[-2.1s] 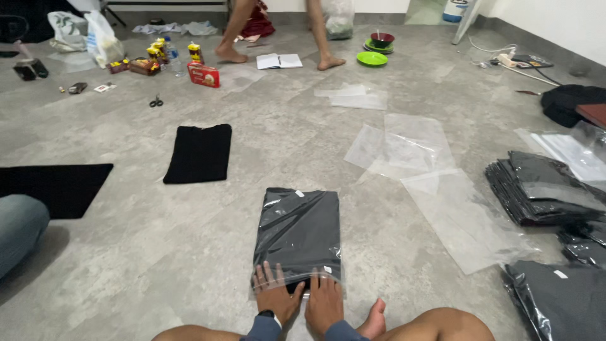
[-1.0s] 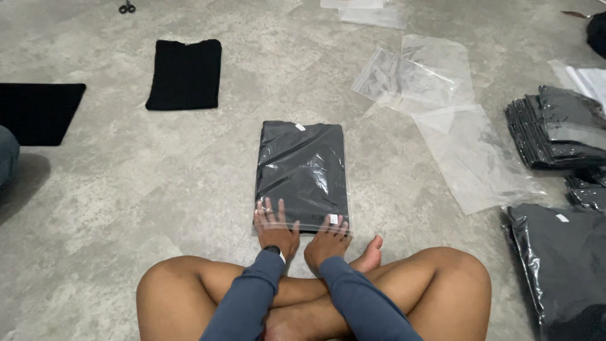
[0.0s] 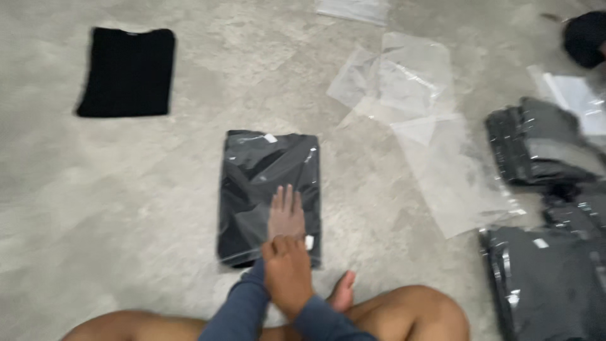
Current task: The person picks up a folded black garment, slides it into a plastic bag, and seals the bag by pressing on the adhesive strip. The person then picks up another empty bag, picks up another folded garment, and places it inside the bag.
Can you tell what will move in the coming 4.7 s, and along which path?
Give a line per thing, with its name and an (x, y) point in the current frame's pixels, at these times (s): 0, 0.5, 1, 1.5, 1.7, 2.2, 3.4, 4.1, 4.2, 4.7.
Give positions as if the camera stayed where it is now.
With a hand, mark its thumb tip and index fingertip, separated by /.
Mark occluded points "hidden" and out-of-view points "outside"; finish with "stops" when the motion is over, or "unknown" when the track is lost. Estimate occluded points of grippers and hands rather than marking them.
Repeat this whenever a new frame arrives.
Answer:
black shirt in clear plastic bag: (270, 197) (270, 187) (271, 189) (271, 193) (270, 192) (267, 191) stops
left hand: (303, 212)/(301, 193) (316, 174)/(310, 153) (288, 248)/(281, 219) (222, 250)/(211, 260) (217, 252)/(220, 255) (221, 253)/(220, 251) (221, 247)/(219, 249) (258, 253)/(259, 268) (260, 253)/(257, 266) (260, 250)/(255, 253)
right hand: (268, 265)/(268, 259) (268, 245)/(273, 259) (313, 248)/(327, 238) (328, 251)/(328, 254) (329, 254)/(329, 257) (319, 246)/(317, 248) (305, 250)/(304, 254) stops

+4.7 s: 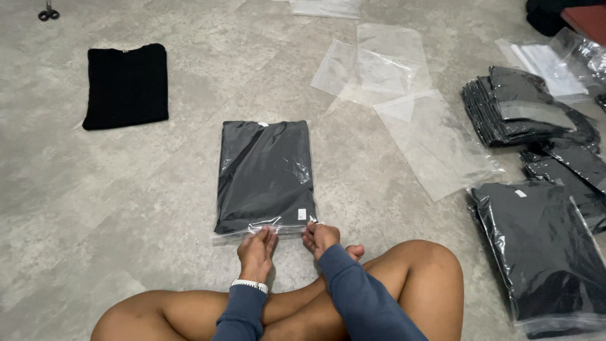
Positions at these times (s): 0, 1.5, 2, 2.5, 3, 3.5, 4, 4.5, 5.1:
black shirt in clear plastic bag: (265, 178) (263, 174) (265, 176) (268, 180) (274, 180) (277, 185) (276, 186) (280, 191) (428, 139)
left hand: (269, 230)/(264, 234) (265, 229)/(260, 236) (268, 231)/(264, 240) (290, 243)/(277, 230) (281, 232)/(265, 212) (263, 162)/(253, 145) (225, 206)/(209, 202) (245, 224)/(249, 223) (357, 165)/(347, 154)
right hand: (309, 229)/(309, 233) (307, 230)/(307, 234) (308, 228)/(310, 235) (316, 230)/(326, 230) (291, 215)/(301, 200) (282, 158)/(295, 141) (331, 175)/(337, 173) (330, 205)/(332, 206) (487, 118)/(483, 115)

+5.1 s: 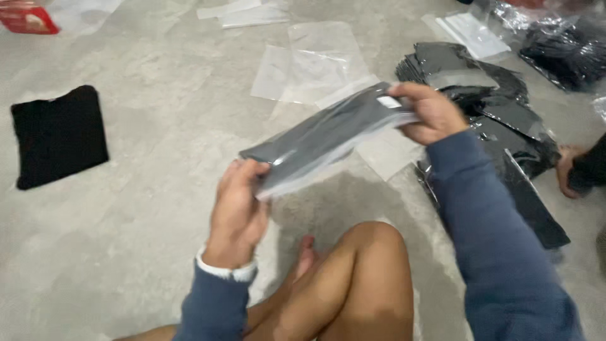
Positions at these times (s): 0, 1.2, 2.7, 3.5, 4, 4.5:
black shirt in clear plastic bag: (327, 135) (518, 213) (447, 204) stops
clear plastic bag: (383, 152) (383, 152) (239, 158) (225, 214) (237, 201) (247, 196)
folded black shirt: hidden hidden (67, 254) (67, 254) (65, 252) (90, 274)
left hand: (272, 173)/(263, 165) (443, 258)/(427, 252) (251, 280)/(227, 262) (215, 258)/(202, 237) (132, 280)/(121, 264) (87, 286)/(68, 295)
right hand: (394, 100)/(391, 98) (590, 262)/outside (249, 222)/(242, 202) (241, 261)/(240, 239) (209, 252)/(207, 243) (148, 254)/(161, 242)

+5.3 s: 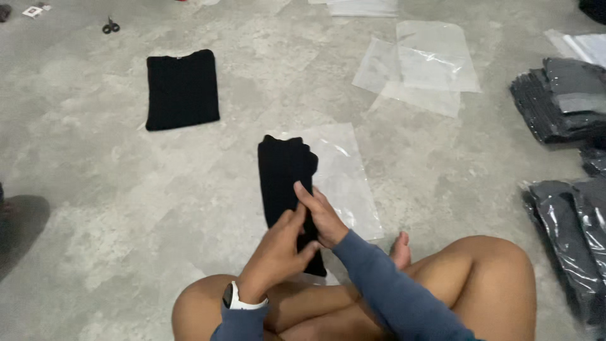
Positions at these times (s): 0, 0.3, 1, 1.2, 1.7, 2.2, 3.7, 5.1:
clear plastic bag: (336, 182) (310, 186) (294, 174) (287, 173) (298, 167) (329, 191) stops
folded black shirt: (289, 197) (402, 229) (360, 239) (340, 250) (345, 236) (341, 218) (329, 213) (328, 200)
left hand: (313, 251)/(306, 205) (313, 246)/(317, 228) (298, 225)/(303, 215) (281, 213)/(280, 203) (315, 218)/(321, 202) (363, 254)/(346, 223) (342, 259)/(324, 236) (342, 173)/(311, 163)
right hand: (297, 190)/(294, 200) (396, 210)/(387, 204) (355, 231)/(346, 222) (337, 250)/(337, 240) (342, 230)/(348, 220) (345, 220)/(337, 221) (354, 232)/(358, 220) (326, 234)/(320, 232)

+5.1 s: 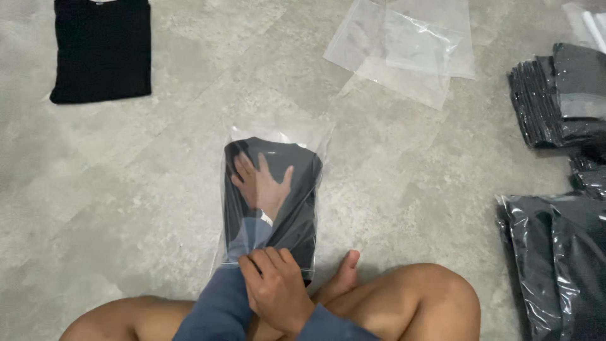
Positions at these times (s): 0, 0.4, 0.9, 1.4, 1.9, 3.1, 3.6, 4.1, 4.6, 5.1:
clear plastic bag: (273, 201) (274, 195) (276, 190) (272, 190) (268, 198) (270, 201) (276, 188) (266, 198) (274, 187) (277, 191)
folded black shirt: (271, 208) (273, 207) (275, 196) (275, 186) (270, 194) (270, 198) (274, 184) (264, 193) (273, 184) (276, 188)
left hand: (293, 173)/(259, 157) (312, 186)/(279, 159) (316, 186)/(284, 158) (302, 207)/(281, 178) (288, 244)/(246, 213) (285, 257)/(258, 234) (332, 322)/(306, 307) (264, 299)/(249, 289) (258, 255)/(248, 258) (314, 240)/(305, 209)
right hand: (246, 271)/(241, 265) (244, 257)/(240, 256) (244, 254)/(240, 246) (293, 215)/(313, 204) (315, 195)/(329, 186) (334, 236)/(350, 220) (368, 290)/(384, 293) (328, 257)/(336, 245) (299, 253)/(299, 232) (302, 248)/(299, 243)

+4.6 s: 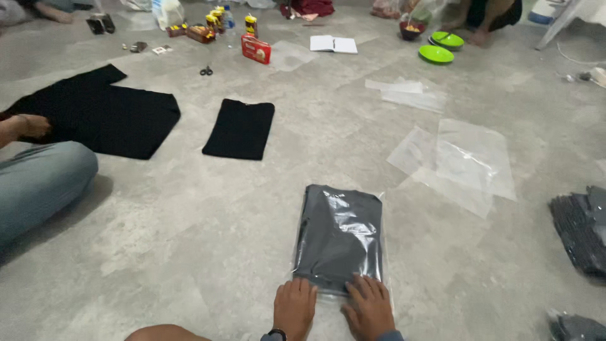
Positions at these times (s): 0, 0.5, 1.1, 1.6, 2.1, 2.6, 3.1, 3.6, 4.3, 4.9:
left hand: (317, 294)/(307, 296) (365, 296)/(363, 264) (381, 295)/(385, 266) (339, 309)/(326, 275) (290, 285)/(285, 294) (288, 290)/(288, 293) (294, 288)/(292, 296) (299, 290)/(295, 293) (306, 290)/(303, 296) (312, 289)/(310, 300)
right hand: (347, 309)/(351, 289) (358, 293)/(357, 287) (362, 298)/(366, 287) (387, 314)/(393, 314) (382, 314)/(382, 314) (384, 317)/(382, 320) (379, 314)/(378, 315) (373, 309)/(382, 314) (370, 304)/(376, 304) (372, 303)/(378, 303)

